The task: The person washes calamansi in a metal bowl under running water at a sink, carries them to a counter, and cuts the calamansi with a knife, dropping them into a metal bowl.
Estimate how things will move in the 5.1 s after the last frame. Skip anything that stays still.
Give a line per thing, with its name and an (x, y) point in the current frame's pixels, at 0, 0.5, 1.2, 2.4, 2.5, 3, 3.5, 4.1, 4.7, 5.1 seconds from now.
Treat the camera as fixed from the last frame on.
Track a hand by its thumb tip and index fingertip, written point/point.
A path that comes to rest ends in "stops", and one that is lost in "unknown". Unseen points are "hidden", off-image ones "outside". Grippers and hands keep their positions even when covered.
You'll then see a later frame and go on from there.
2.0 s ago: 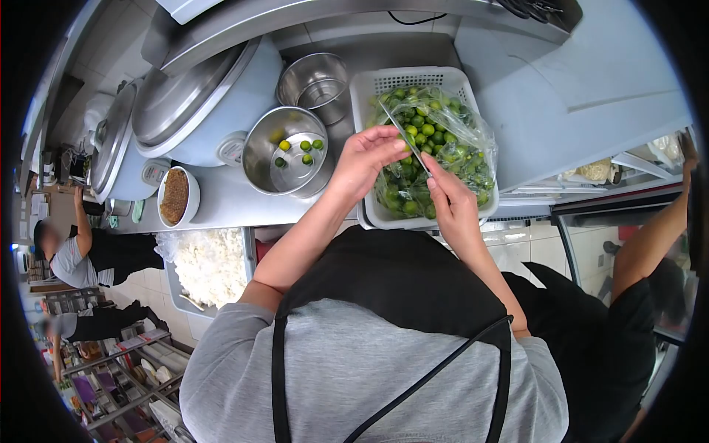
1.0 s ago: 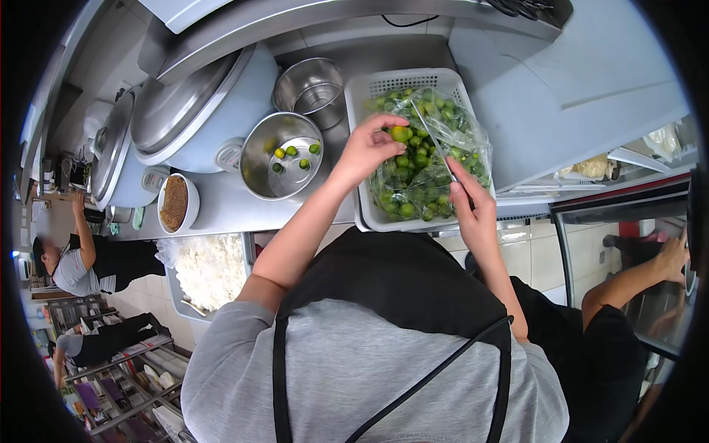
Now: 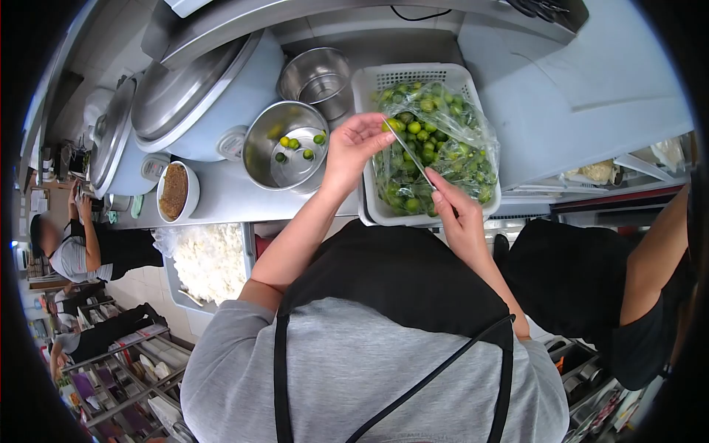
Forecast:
small steel knife: (417, 162) (418, 155) (452, 152) (426, 135) (420, 151) (419, 150) (449, 150) (432, 145) (420, 144) (416, 148)
yellow-green calamansi: (391, 126) (398, 139) (383, 127) (383, 140) (369, 130) (383, 145) (376, 146) (369, 147) (381, 133) (365, 125)
green calamansi: hidden hidden hidden (410, 138) (393, 125) (400, 134) hidden hidden hidden hidden
left hand: (392, 140)/(388, 120) (386, 132)/(392, 127) (400, 135)/(402, 124) (414, 151)/(411, 133) (400, 136)/(395, 118) (393, 129)/(397, 124) (412, 176)/(410, 160) (389, 125)/(395, 106) (404, 135)/(400, 121) (393, 133)/(387, 114)
right hand: (437, 193)/(432, 171) (437, 185)/(432, 164) (464, 186)/(463, 166) (444, 173)/(441, 152) (441, 186)/(437, 165) (439, 181)/(435, 161) (463, 183)/(462, 163) (445, 182)/(443, 157) (436, 178)/(432, 156) (437, 182)/(433, 161)

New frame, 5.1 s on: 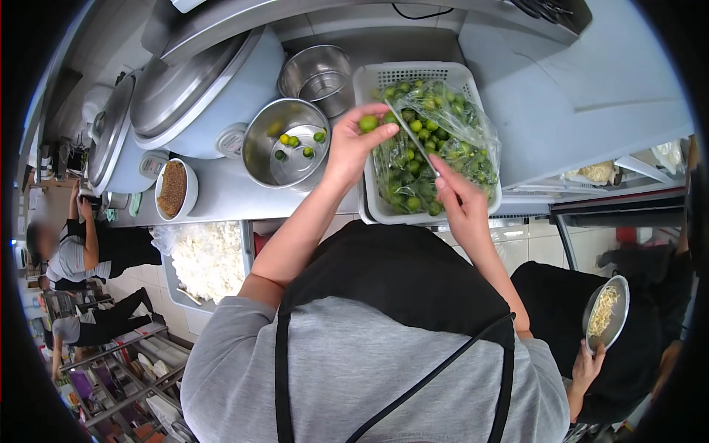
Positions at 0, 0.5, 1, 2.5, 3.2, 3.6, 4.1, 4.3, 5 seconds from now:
small steel knife: (419, 146) (417, 146) (447, 139) (436, 156) (421, 150) (416, 150) (417, 145) (415, 151) (442, 150)
yellow-green calamansi: (368, 123) (369, 151) hidden hidden hidden hidden hidden hidden hidden
green calamansi: hidden hidden hidden (384, 129) (373, 132) (366, 126) (367, 127) (366, 126) hidden
left hand: (396, 131)/(390, 112) (383, 123)/(387, 118) (409, 149)/(412, 144) (401, 139)/(406, 135) (393, 135)/(395, 114) (390, 129)/(388, 112) (393, 133)/(391, 115) (389, 132)/(388, 116) (350, 133)/(351, 119)
right hand: (439, 181)/(435, 160) (436, 178)/(431, 159) (461, 172)/(459, 151) (452, 188)/(449, 168) (439, 185)/(435, 162) (435, 185)/(432, 163) (439, 181)/(435, 159) (433, 183)/(429, 163) (456, 182)/(454, 163)

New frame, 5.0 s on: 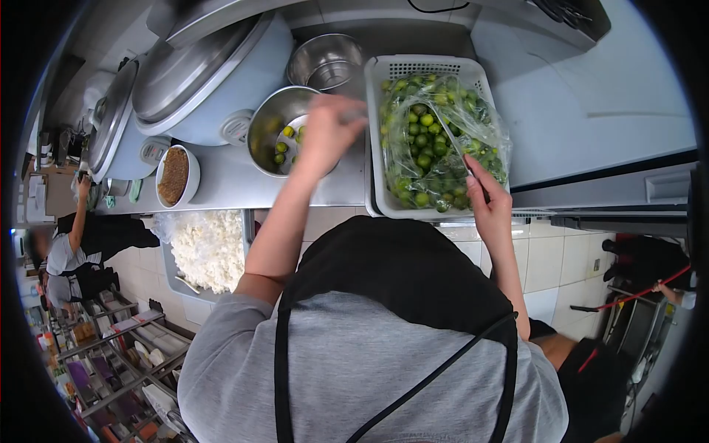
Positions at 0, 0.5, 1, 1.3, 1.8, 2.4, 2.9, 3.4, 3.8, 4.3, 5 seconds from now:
small steel knife: (455, 146) (463, 139) (433, 145) (444, 124) (435, 140) (471, 144) (450, 141) (443, 145) (436, 150) (430, 151) (464, 143)
yellow-green calamansi: hidden (430, 124) (413, 115) (446, 157) (420, 123) hidden hidden hidden hidden hidden hidden
green calamansi: hidden hidden hidden hidden hidden hidden (400, 123) (403, 126) (387, 112) hidden hidden
green calamansi: hidden hidden hidden hidden hidden hidden (420, 120) (425, 125) (413, 109) (393, 108) hidden
left hand: (362, 124)/(363, 110) (424, 133)/(428, 116) (407, 119)/(411, 106) (441, 160)/(440, 139) (421, 132)/(419, 114) (438, 150)/(441, 138) (419, 127)/(426, 111) (431, 137)/(430, 124) (416, 119)/(410, 101) (375, 107)/(382, 101) (418, 149)/(426, 136)
right hand: (468, 179)/(467, 160) (473, 176)/(473, 155) (450, 180)/(447, 158) (455, 163)/(455, 143) (453, 177)/(450, 155) (481, 179)/(480, 161) (464, 180)/(463, 159) (455, 177)/(454, 158) (453, 187)/(451, 166) (450, 182)/(448, 162) (475, 176)/(475, 155)

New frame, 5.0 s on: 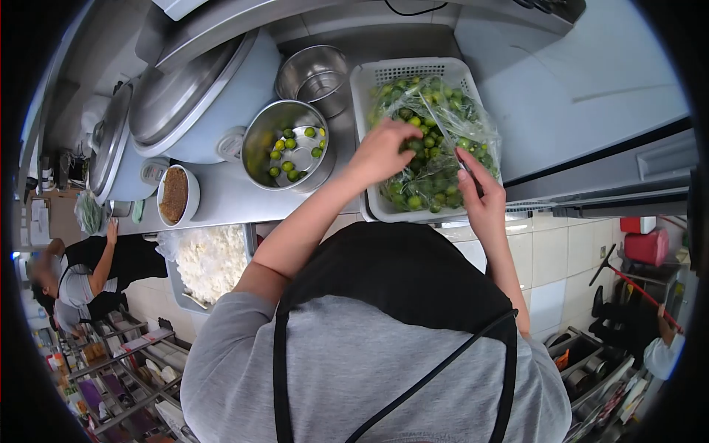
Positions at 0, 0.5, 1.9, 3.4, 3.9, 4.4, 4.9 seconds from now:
small steel knife: (449, 142) (428, 140) (417, 147) (463, 80) (433, 84) (438, 60) (460, 78)
green calamansi: (413, 145) (399, 122) (385, 120) hidden hidden hidden hidden
left hand: (405, 152)/(412, 138) (397, 128)/(399, 111) (374, 122)/(378, 115) (416, 150)/(415, 139) (396, 119)/(389, 108) (375, 101)/(373, 104) (388, 94)/(387, 83)
right hand: (462, 173)/(460, 153) (445, 177)/(442, 155) (436, 176)/(432, 159) (463, 123)/(468, 113) (448, 111)/(455, 103) (446, 77)/(450, 72) (466, 116)/(475, 98)

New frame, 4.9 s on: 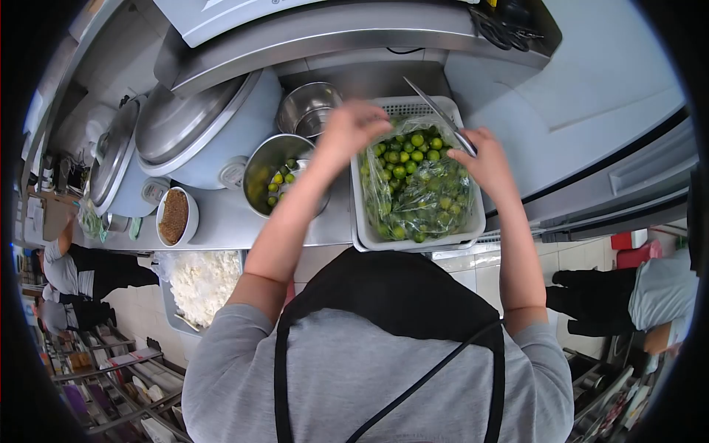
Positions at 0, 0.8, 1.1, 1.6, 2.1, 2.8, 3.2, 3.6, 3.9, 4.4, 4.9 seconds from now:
small steel knife: (445, 117) (442, 172) (423, 174) (412, 179) (411, 183) (404, 183) (402, 190) (438, 165) (443, 163) (407, 176) (411, 177)
green calamansi: hidden (398, 151) (393, 155) (388, 158) (390, 163) (381, 155) (349, 151) hidden hidden hidden hidden
green calamansi: hidden hidden hidden hidden hidden hidden hidden hidden (401, 144) (384, 150) (388, 154)
left hand: (381, 133)/(380, 123) (392, 150)/(402, 144) (389, 157)/(397, 142) (386, 164)/(389, 147) (392, 170)/(387, 155) (387, 167)/(382, 151) (340, 153)/(343, 144) (394, 159)/(396, 152) (398, 150)/(399, 141) (384, 155)/(380, 141) (392, 164)/(388, 149)
right hand: (451, 152)/(459, 135) (443, 200)/(448, 177) (431, 205)/(432, 177) (430, 212)/(427, 190) (427, 210)/(422, 187) (423, 211)/(418, 189) (423, 214)/(418, 194) (449, 191)/(449, 171) (453, 197)/(452, 178) (424, 205)/(420, 183) (429, 206)/(425, 185)

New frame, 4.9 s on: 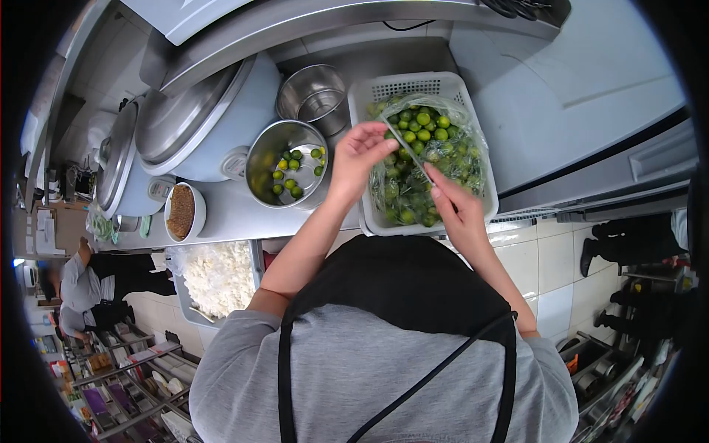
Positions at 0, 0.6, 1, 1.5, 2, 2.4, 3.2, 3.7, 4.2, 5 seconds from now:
small steel knife: (415, 159) (408, 170) (436, 152) (431, 158) (417, 153) (439, 165) (430, 163) (417, 158) (416, 157) (433, 171)
green calamansi: (390, 135) (359, 133) hidden hidden hidden hidden hidden hidden hidden hidden
yellow-green calamansi: hidden hidden hidden (398, 134) (407, 147) (399, 133) (384, 138) (366, 136) (367, 143) (294, 149)
green calamansi: hidden hidden hidden hidden hidden hidden (401, 132) (388, 130) (389, 136) (315, 144)
left hand: (395, 146)/(389, 130) (342, 132)/(348, 123) (403, 156)/(401, 150) (397, 147)/(398, 121) (408, 154)/(404, 139) (402, 140)/(408, 129) (402, 146)/(406, 122) (387, 131)/(387, 120) (394, 146)/(391, 131) (314, 142)/(312, 133)
right hand: (436, 190)/(431, 167) (431, 195)/(427, 173) (452, 180)/(451, 160) (448, 191)/(446, 169) (433, 183)/(430, 162) (455, 194)/(452, 174) (445, 192)/(443, 172) (435, 189)/(432, 167) (434, 186)/(432, 165) (448, 196)/(446, 176)

